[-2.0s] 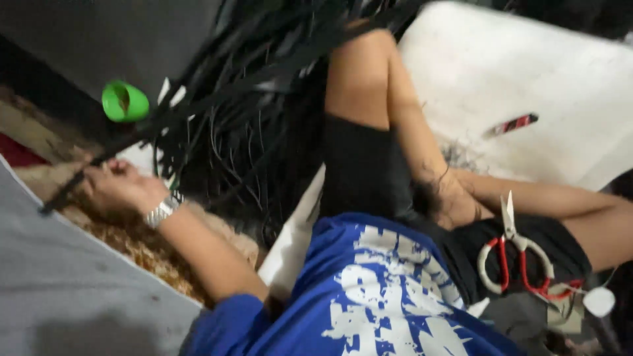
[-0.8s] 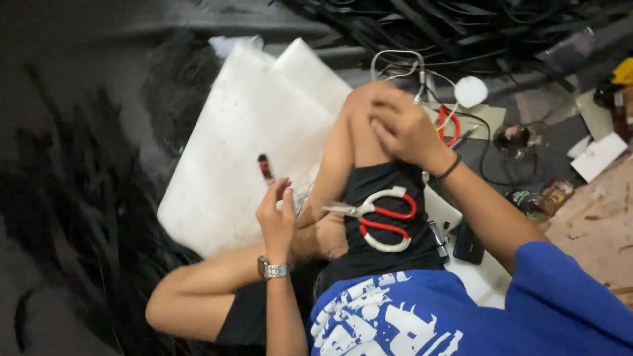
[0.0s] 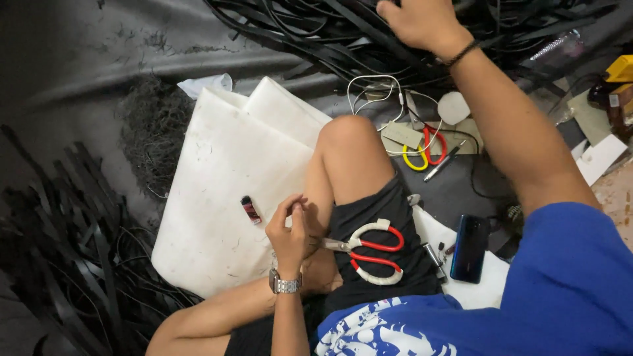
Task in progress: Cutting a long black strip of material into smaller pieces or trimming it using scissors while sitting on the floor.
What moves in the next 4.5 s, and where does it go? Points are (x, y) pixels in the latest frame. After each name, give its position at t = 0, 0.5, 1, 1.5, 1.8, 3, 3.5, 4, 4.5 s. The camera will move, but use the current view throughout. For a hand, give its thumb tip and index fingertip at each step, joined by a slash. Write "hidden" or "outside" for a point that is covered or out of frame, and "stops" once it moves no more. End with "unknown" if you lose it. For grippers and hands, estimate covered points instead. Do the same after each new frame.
long black strip: hidden (401, 13) (405, 46) (376, 139) (357, 155) (277, 256) (304, 259) (234, 341) (197, 264)
left hand: (299, 207)/(301, 195) (330, 197)/(333, 186) (326, 197)/(329, 186) (360, 195)/(363, 177) (357, 233)/(351, 217) (285, 275)/(282, 264) (298, 350)/(299, 340) outside (216, 279)/(214, 267)
right hand: (385, 7)/(399, 12) (410, 34)/(416, 41) (422, 52)/(423, 51) (376, 113)/(375, 110) (351, 170)/(358, 164) (306, 239)/(290, 250) (302, 179)/(287, 191) unknown

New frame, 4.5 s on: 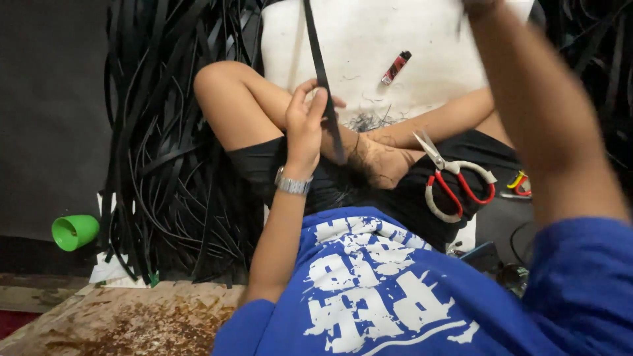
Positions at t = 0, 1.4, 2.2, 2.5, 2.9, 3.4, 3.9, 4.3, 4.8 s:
long black strip: (318, 64) (339, 123) (345, 129) (346, 131) (347, 131) (355, 131) (369, 132) (348, 129) (351, 137)
red and white handled scissors: (453, 180) (416, 206) (409, 208) (410, 208) (411, 204) (411, 204) (424, 199) (425, 210) (411, 204)
left hand: (323, 92)/(323, 84) (359, 166)/(342, 126) (369, 169)/(343, 129) (368, 169)/(343, 129) (370, 173)/(346, 134) (378, 180)/(360, 142) (387, 185)/(369, 144) (358, 152)/(335, 109) (368, 171)/(344, 129)

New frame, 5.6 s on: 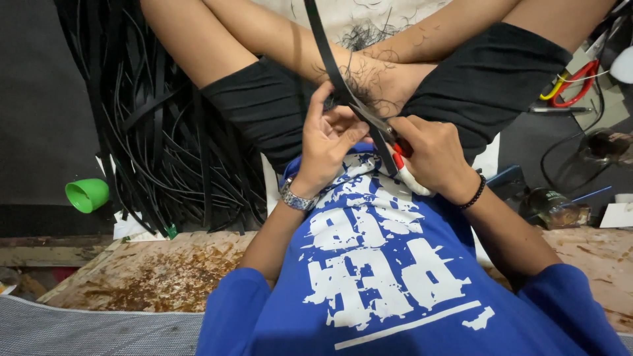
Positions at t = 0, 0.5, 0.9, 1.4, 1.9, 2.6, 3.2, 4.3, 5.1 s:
long black strip: (338, 81) (341, 86) (334, 86) (339, 92) (342, 91) (346, 95) (351, 101) stops
red and white handled scissors: (395, 148) (398, 151) (397, 152) (398, 150) (403, 146) (422, 161) (399, 145) (433, 147) (407, 151)
left hand: (362, 126)/(329, 78) (359, 125)/(338, 79) (352, 111)/(338, 81) (358, 118)/(344, 84) (362, 120)/(346, 84) (340, 97)/(317, 61) (359, 114)/(339, 81) (346, 95)/(327, 56) (354, 109)/(328, 77)
right hand: (384, 142)/(389, 127) (384, 148)/(391, 137) (379, 149)/(389, 136) (382, 148)/(393, 137) (388, 137)/(395, 131) (402, 154)/(409, 140) (392, 142)/(400, 134) (402, 143)/(405, 147) (395, 148)/(406, 138)

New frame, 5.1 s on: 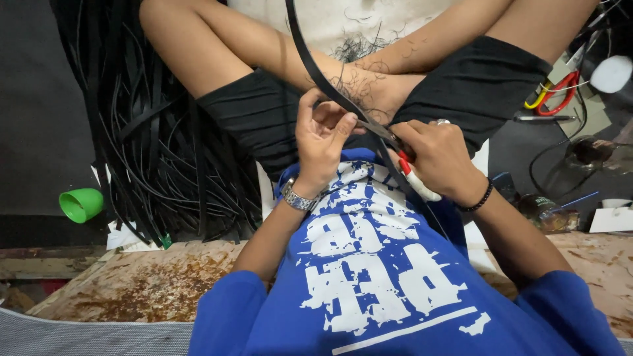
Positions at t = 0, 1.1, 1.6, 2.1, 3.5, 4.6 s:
long black strip: (348, 105) (349, 98) (338, 92) (339, 99) (347, 103) (346, 102)
red and white handled scissors: (402, 156) (421, 150) (410, 160) (400, 155) (410, 157) (395, 151)
left hand: (350, 116)/(324, 85) (352, 113)/(335, 82) (350, 110)/(329, 84) (354, 121)/(332, 94) (341, 104)/(323, 73) (357, 122)/(335, 87)
right hand: (389, 154)/(400, 144) (399, 146)/(404, 147) (395, 160)/(403, 146) (391, 155)/(398, 145) (387, 150)/(393, 154) (386, 147)/(395, 140)

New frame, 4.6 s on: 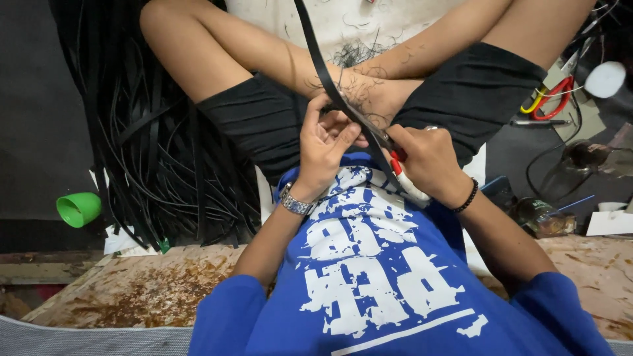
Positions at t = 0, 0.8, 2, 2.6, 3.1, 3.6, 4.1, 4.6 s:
red and white handled scissors: (393, 155) (392, 159) (393, 156) (394, 155) (414, 162) (398, 161) stops
left hand: (355, 127)/(334, 92) (348, 123)/(339, 91) (355, 126)/(340, 96) (362, 130)/(350, 96) (340, 109)/(332, 81) (351, 118)/(338, 92) (351, 121)/(338, 97) (357, 124)/(344, 97)
right hand: (384, 151)/(393, 145) (380, 155)/(391, 149) (388, 152)/(394, 145) (382, 150)/(395, 146) (389, 155)/(393, 159) (382, 158)/(395, 148) stops

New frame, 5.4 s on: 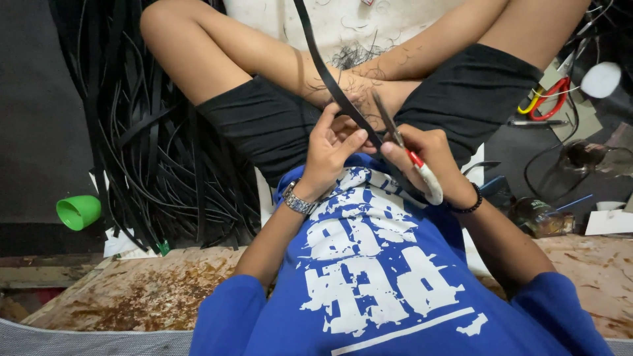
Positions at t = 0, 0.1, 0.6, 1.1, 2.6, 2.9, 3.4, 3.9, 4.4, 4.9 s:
long black strip: (346, 105) (348, 104) (335, 100) (339, 104) (338, 103) (341, 103) (345, 102) (330, 95) (335, 98) (339, 101)
red and white handled scissors: (409, 154) (404, 159) (398, 165) (392, 156) (389, 158) (390, 154) (403, 157) (395, 163) (390, 157) (396, 156)
left hand: (363, 131)/(352, 94) (357, 127)/(348, 92) (339, 111)/(322, 81) (354, 122)/(339, 89) (349, 120)/(331, 82) (358, 126)/(338, 83) (357, 124)/(342, 84) (334, 105)/(314, 65) (348, 117)/(328, 80) (356, 125)/(337, 82)
right hand: (385, 147)/(389, 152) (381, 153)/(386, 154) (384, 161)/(391, 151) (383, 157)/(393, 149) (380, 154)/(390, 148) (381, 151)/(392, 146) (379, 153)/(386, 156) (380, 160)/(389, 151) (387, 151)/(393, 148) (382, 145)/(391, 145)

